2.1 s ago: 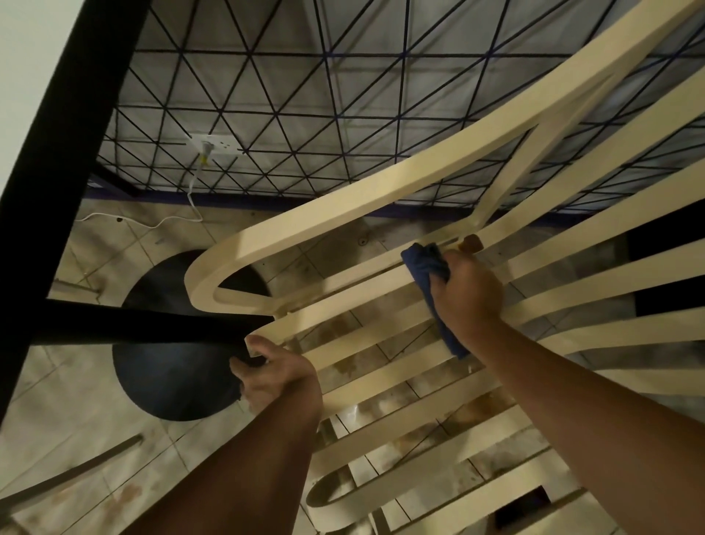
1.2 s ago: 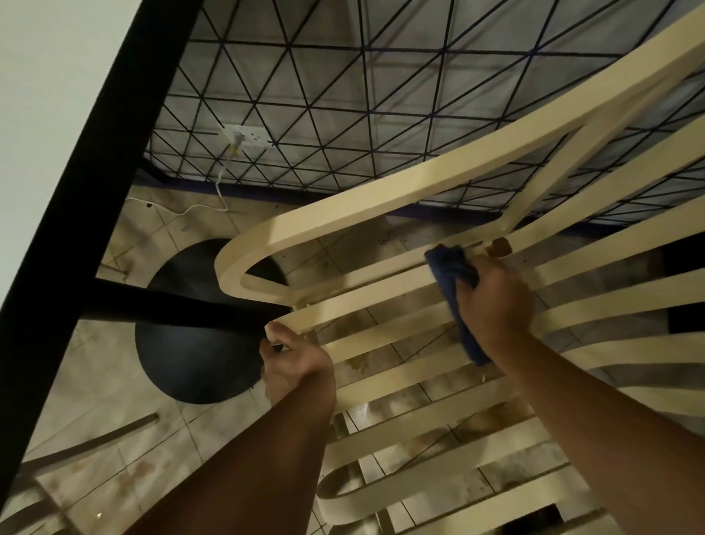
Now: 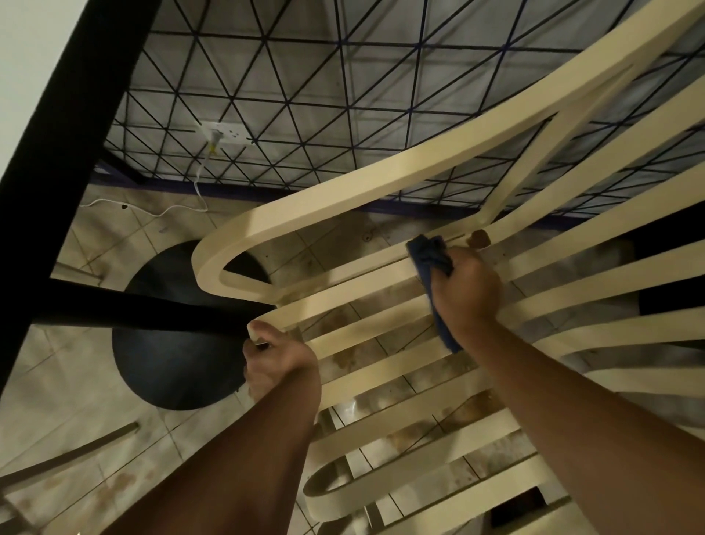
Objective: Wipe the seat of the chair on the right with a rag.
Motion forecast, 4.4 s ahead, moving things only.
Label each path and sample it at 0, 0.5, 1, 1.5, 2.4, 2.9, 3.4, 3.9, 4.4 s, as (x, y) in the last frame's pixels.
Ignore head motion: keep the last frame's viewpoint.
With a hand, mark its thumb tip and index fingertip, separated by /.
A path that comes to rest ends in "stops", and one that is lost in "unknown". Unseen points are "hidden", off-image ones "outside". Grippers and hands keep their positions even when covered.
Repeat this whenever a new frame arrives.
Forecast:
blue rag: (433, 278) (444, 270) (332, 297) (460, 269) (380, 294) (321, 294) (369, 275) (394, 273) (457, 269)
right hand: (436, 266)/(441, 268) (456, 255)/(465, 262) (340, 302)/(346, 298) (465, 254)/(473, 253) (385, 283)/(395, 273) (331, 308)/(335, 286) (377, 300)/(380, 274) (391, 284)/(393, 264) (464, 261)/(466, 241)

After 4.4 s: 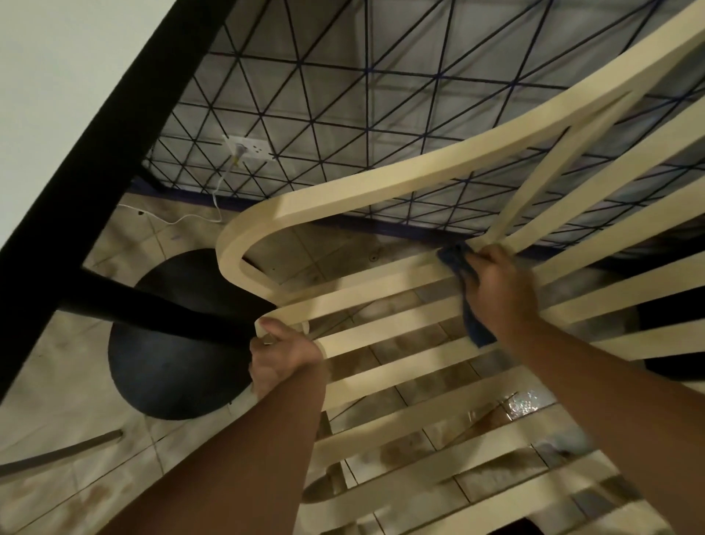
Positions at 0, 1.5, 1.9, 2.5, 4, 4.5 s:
blue rag: (464, 281) (303, 300) (485, 268) (329, 292) (424, 289) (465, 265)
right hand: (472, 274)/(474, 255) (323, 310)/(314, 296) (489, 265)/(494, 252) (336, 306)/(331, 286) (428, 288)/(429, 270) (468, 274)/(475, 251)

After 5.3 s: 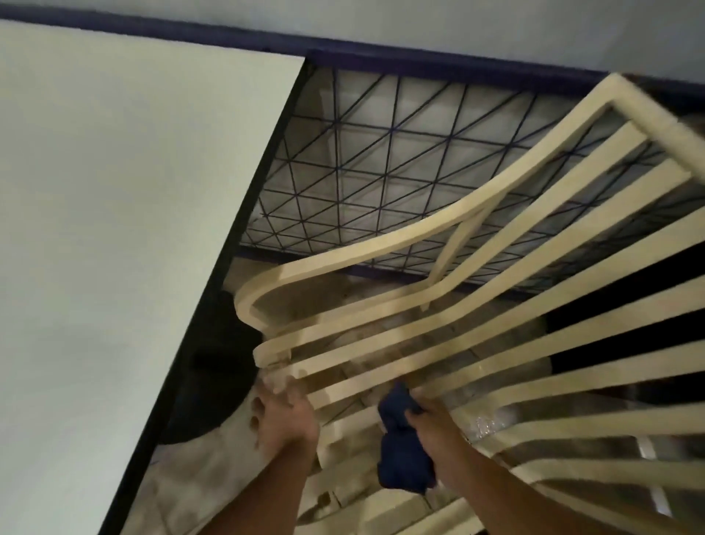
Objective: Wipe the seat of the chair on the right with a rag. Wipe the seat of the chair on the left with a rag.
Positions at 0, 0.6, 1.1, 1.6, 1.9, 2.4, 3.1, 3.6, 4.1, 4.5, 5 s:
blue rag: (403, 441) outside hidden hidden hidden hidden outside outside outside outside outside
right hand: (407, 422)/(403, 419) outside unknown

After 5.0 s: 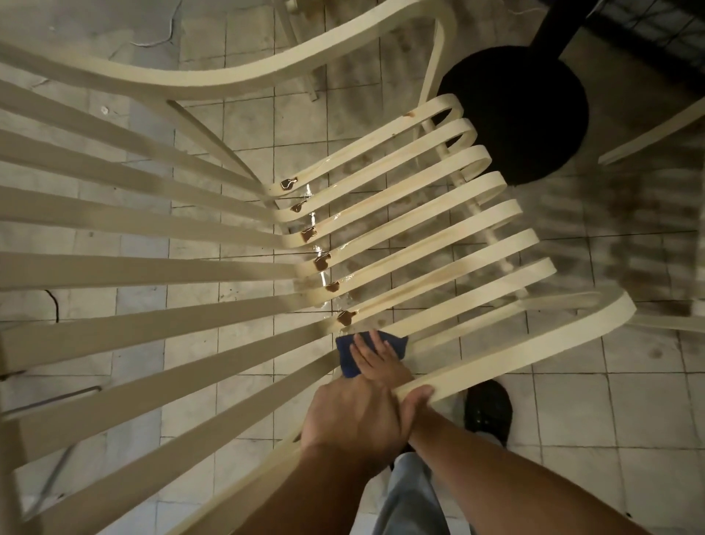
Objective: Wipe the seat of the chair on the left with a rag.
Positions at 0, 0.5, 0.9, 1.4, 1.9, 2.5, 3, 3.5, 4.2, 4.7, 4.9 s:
blue rag: (366, 351) (474, 304) (353, 356) (514, 276) (356, 353) (476, 297) (449, 317) (420, 337) (519, 393) (695, 388) (700, 290)
left hand: (434, 396)/(375, 423) (434, 391)/(371, 424) (432, 396)/(373, 403) (436, 392)/(373, 422) (435, 396)/(374, 398) (434, 390)/(375, 421) unknown
right hand: (351, 390)/(355, 348) (469, 322)/(467, 289) (340, 384)/(349, 333) (515, 301)/(512, 266) (325, 398)/(356, 328) (486, 315)/(478, 283) unknown

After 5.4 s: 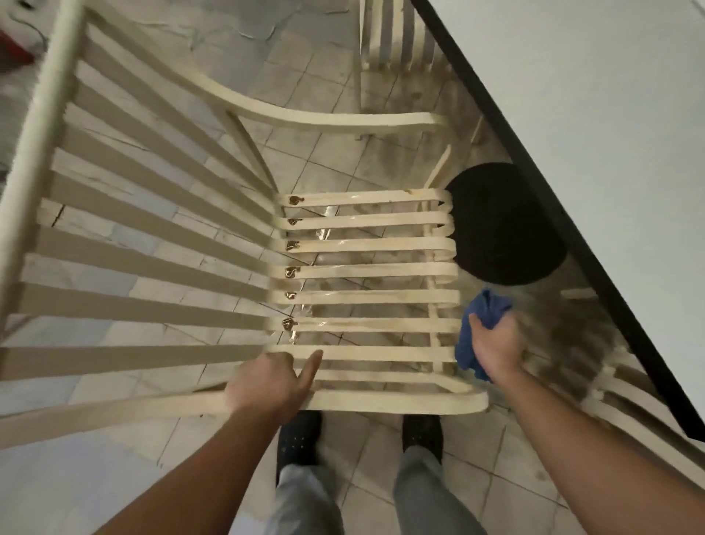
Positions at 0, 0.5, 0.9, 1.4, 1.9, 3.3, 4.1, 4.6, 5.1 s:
blue rag: (480, 331) (436, 320) (426, 321) (401, 327) (334, 326) (313, 326) (324, 325) (374, 324) (320, 326)
left hand: (320, 351)/(288, 376) (318, 345)/(288, 373) (315, 347)/(290, 375) (312, 348)/(290, 375) (313, 348)/(292, 372) (312, 347)/(290, 378) (309, 346)/(288, 379) stops
right hand: (473, 314)/(485, 319) (422, 341)/(427, 332) (408, 344)/(412, 325) (401, 346)/(382, 327) (328, 350)/(312, 326) (306, 346)/(296, 320) (324, 345)/(311, 320) (371, 347)/(361, 323) (317, 350)/(310, 322)

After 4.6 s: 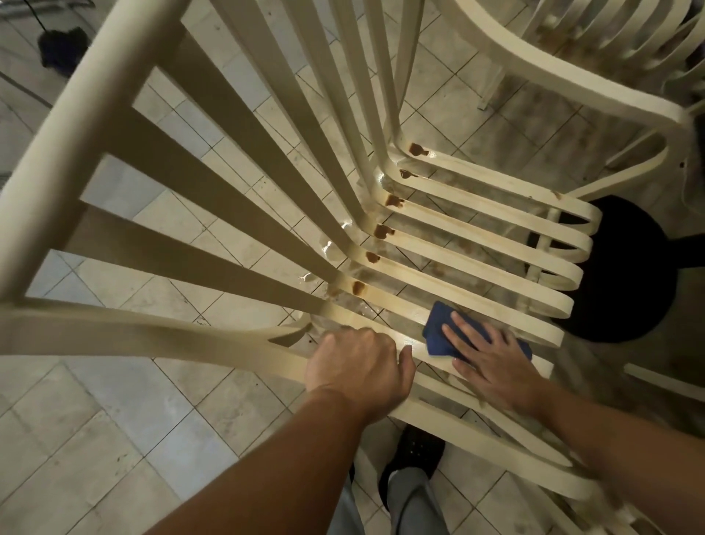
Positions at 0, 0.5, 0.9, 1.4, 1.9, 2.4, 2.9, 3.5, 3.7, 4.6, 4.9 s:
blue rag: (465, 334) (401, 309) (402, 309) (425, 318) (370, 295) (417, 314) (423, 315) (382, 299) (369, 291) (368, 291) (380, 298)
left hand: (414, 338)/(377, 369) (414, 338)/(377, 370) (415, 340)/(376, 366) (413, 340)/(374, 367) (411, 341)/(372, 348) (413, 339)/(377, 368) (414, 341)/(375, 363) (414, 340)/(372, 366) stops
right hand: (455, 359)/(444, 324) (392, 336)/(387, 299) (378, 341)/(381, 295) (410, 348)/(406, 308) (358, 321)/(356, 284) (395, 337)/(393, 298) (418, 334)/(410, 302) (371, 314)/(368, 282) (354, 300)/(356, 265) (364, 300)/(352, 263) (389, 313)/(360, 282)

